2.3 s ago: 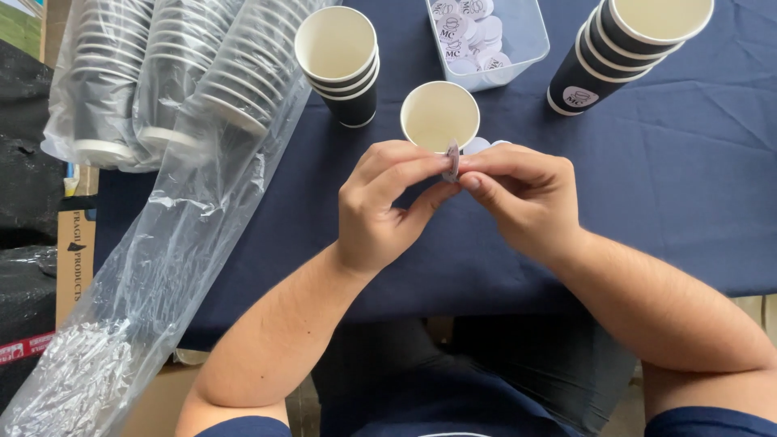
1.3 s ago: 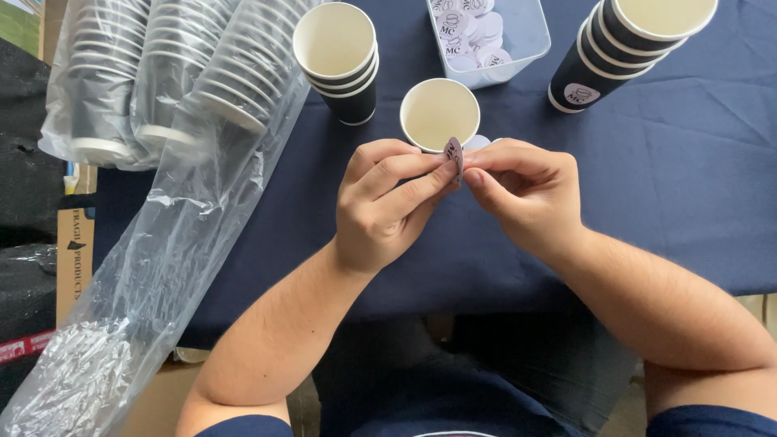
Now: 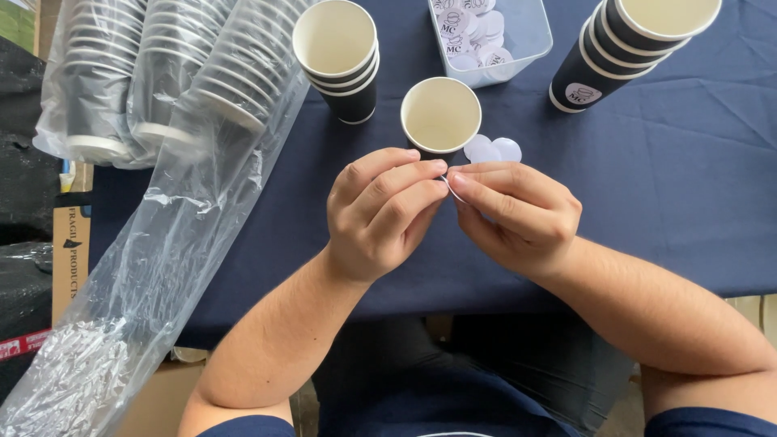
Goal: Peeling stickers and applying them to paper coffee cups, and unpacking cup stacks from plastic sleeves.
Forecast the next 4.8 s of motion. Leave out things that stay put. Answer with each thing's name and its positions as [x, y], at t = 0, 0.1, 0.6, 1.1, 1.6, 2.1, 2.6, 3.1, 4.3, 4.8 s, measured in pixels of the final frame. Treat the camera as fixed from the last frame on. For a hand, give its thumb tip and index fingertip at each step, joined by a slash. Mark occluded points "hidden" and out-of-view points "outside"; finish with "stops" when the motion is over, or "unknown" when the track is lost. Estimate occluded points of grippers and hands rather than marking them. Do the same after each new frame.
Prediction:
round white MC logo sticker: [450, 188] [451, 189] [450, 190] [452, 192] [452, 194] [466, 187] [469, 187] [467, 191] [469, 189] [462, 185]
left hand: [448, 183]/[447, 184] [448, 184]/[447, 186] [449, 185]/[448, 189] [449, 189]/[447, 190] [448, 188]/[448, 192] [456, 193]/[455, 191] [452, 185]/[461, 180] [457, 187]/[469, 184] [457, 202]/[464, 193] [448, 175]/[449, 171]
right hand: [457, 192]/[451, 182] [456, 193]/[452, 183] [456, 193]/[451, 185] [456, 195]/[452, 186] [457, 196]/[452, 187] [476, 179]/[467, 172] [482, 177]/[461, 135] [479, 183]/[461, 138] [480, 182]/[459, 140] [463, 188]/[467, 178]

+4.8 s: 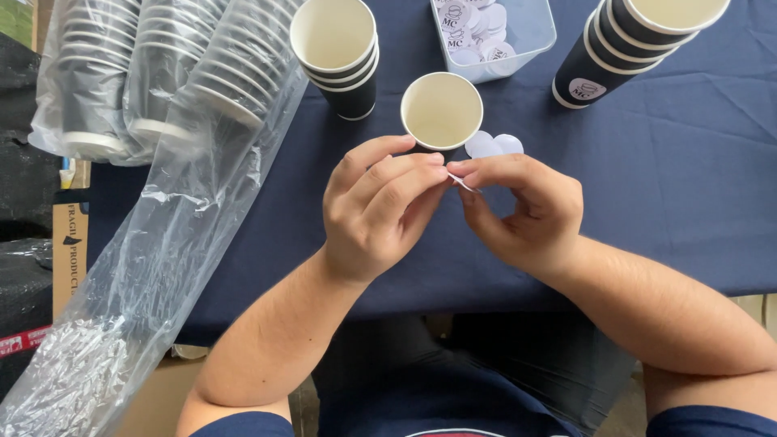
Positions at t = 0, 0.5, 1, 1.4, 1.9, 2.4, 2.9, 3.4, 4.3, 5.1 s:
round white MC logo sticker: [460, 182] [459, 190] [459, 192] [458, 190] [455, 183] [452, 183] [453, 179] [450, 176] [464, 193] [456, 198]
left hand: [447, 172]/[447, 168] [450, 185]/[452, 188] [451, 184]/[447, 193] [453, 179]/[451, 191] [453, 188]/[456, 190] [450, 182]/[450, 185] [449, 181]/[455, 178] [450, 179]/[451, 177] [455, 189]/[468, 187] [447, 200]/[457, 194]
right hand: [462, 185]/[466, 175] [461, 189]/[452, 179] [461, 189]/[455, 179] [460, 191]/[450, 182] [461, 193]/[452, 181] [460, 189]/[449, 179] [463, 188]/[450, 175] [466, 180]/[451, 170] [460, 176]/[447, 163] [452, 184]/[443, 168]

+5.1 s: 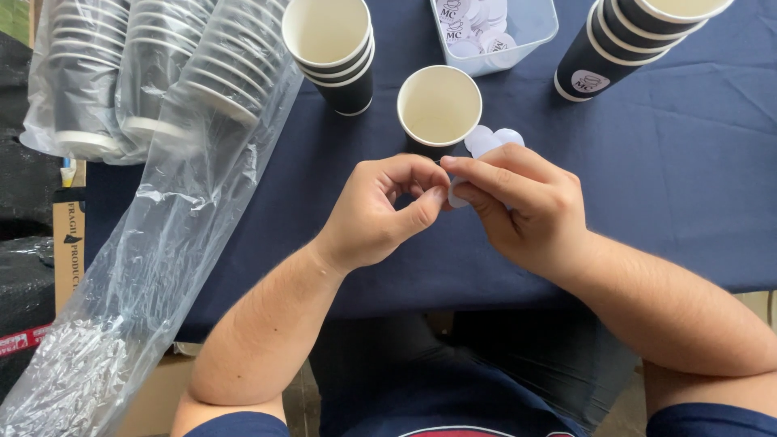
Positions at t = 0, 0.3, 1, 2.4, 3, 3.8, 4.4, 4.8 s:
round white MC logo sticker: [455, 193] [458, 194] [439, 173] [448, 164] [447, 163] [441, 172] [445, 166] [444, 166]
round white sticker backing: hidden hidden hidden hidden hidden [449, 184] [504, 143] hidden
left hand: [446, 196]/[457, 189] [451, 198]/[460, 195] [441, 187]/[445, 190] [449, 186]/[452, 178] [447, 187]/[444, 180] [445, 190]/[441, 193] [424, 176]/[424, 182] [419, 174]/[425, 180]
right hand: [451, 179]/[442, 162] [452, 180]/[440, 164] [451, 183]/[443, 179] [451, 182]/[448, 174] [452, 179]/[447, 173] [459, 183]/[457, 181] [509, 144]/[514, 132] [455, 179]/[466, 163]

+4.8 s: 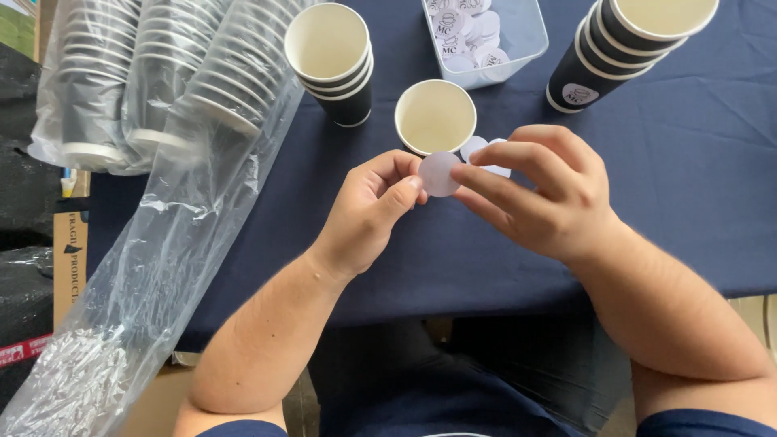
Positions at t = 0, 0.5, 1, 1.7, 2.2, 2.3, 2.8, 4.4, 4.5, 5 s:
round white MC logo sticker: [439, 174] [470, 153] [452, 171] [450, 157] [445, 158] [446, 158] [445, 159] outside outside hidden
black paper cup: [435, 119] [435, 119] [411, 134] [411, 127] [410, 128] [410, 128] [409, 127] [762, 8] outside outside
left hand: [416, 181]/[422, 187] [429, 175]/[373, 95] [442, 164]/[432, 122] [396, 163]/[420, 105] [411, 162]/[433, 112] [414, 162]/[434, 115] [422, 162]/[428, 121] [351, 135]/[320, 123] [336, 121]/[286, 111] [375, 105]/[289, 46]
right hand: [451, 185]/[460, 170] [484, 152]/[482, 150] [460, 165]/[457, 159] [462, 162]/[479, 158] [456, 163]/[478, 162] [455, 163]/[477, 163] [453, 167]/[479, 165] outside outside [557, 94]/[676, 14]

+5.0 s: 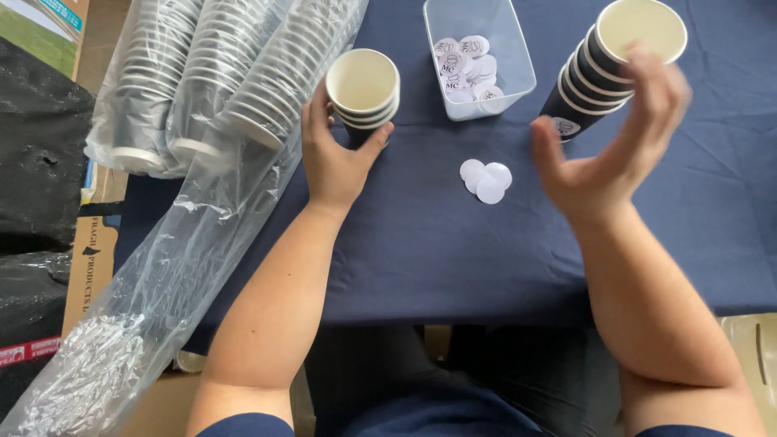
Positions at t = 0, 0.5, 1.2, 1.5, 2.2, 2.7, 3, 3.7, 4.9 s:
short stack of black paper cups: [363, 107] [421, 163] [365, 108] stops
black paper cup: [362, 83] [452, 162] [483, 149] [449, 167] [444, 166] [441, 166] [440, 166] [437, 165] [440, 146]
left hand: [389, 128]/[321, 77] [423, 195]/[444, 136] [391, 127]/[328, 73] [432, 193]/[394, 124] [459, 201]/[428, 121] [455, 201]/[427, 122] [453, 202]/[427, 122] [452, 202]/[426, 123] [451, 184]/[414, 118]
right hand: [539, 120]/[625, 63] [436, 204]/[460, 116] [464, 176]/[507, 94] [435, 208]/[461, 120] [474, 77]/[470, 69] [451, 99]/[441, 54] [448, 86]/[445, 75] [454, 83]/[447, 55] [469, 176]/[476, 157]

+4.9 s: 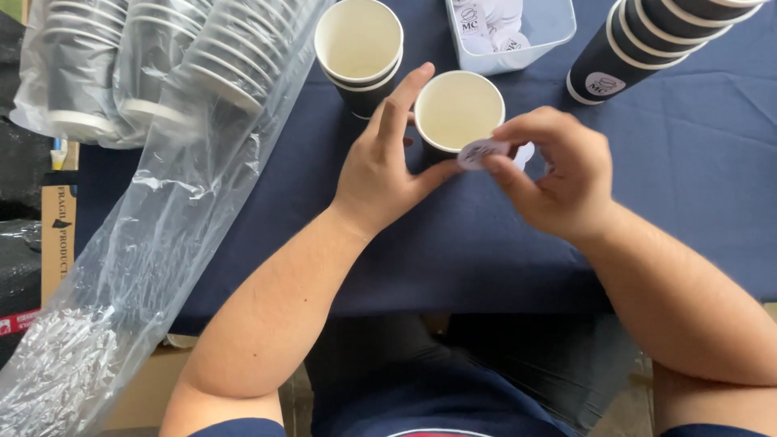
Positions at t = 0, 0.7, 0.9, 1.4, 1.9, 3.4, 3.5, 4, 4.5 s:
round white MC logo sticker: [483, 153] [478, 163] [478, 161] [465, 155] [458, 166] [453, 164] [453, 164] [452, 163] [465, 171]
left hand: [465, 162]/[423, 78] [454, 182]/[459, 171] [457, 177]/[467, 170] [458, 176]/[464, 171] [461, 181]/[462, 174] [455, 180]/[456, 177] stops
right hand: [489, 154]/[500, 131] [488, 158]/[487, 143] [487, 159]/[497, 142] [459, 173]/[459, 145] [458, 180]/[454, 154] [463, 179]/[456, 157] [463, 180]/[457, 156] [463, 179]/[457, 156] [469, 176]/[460, 160]

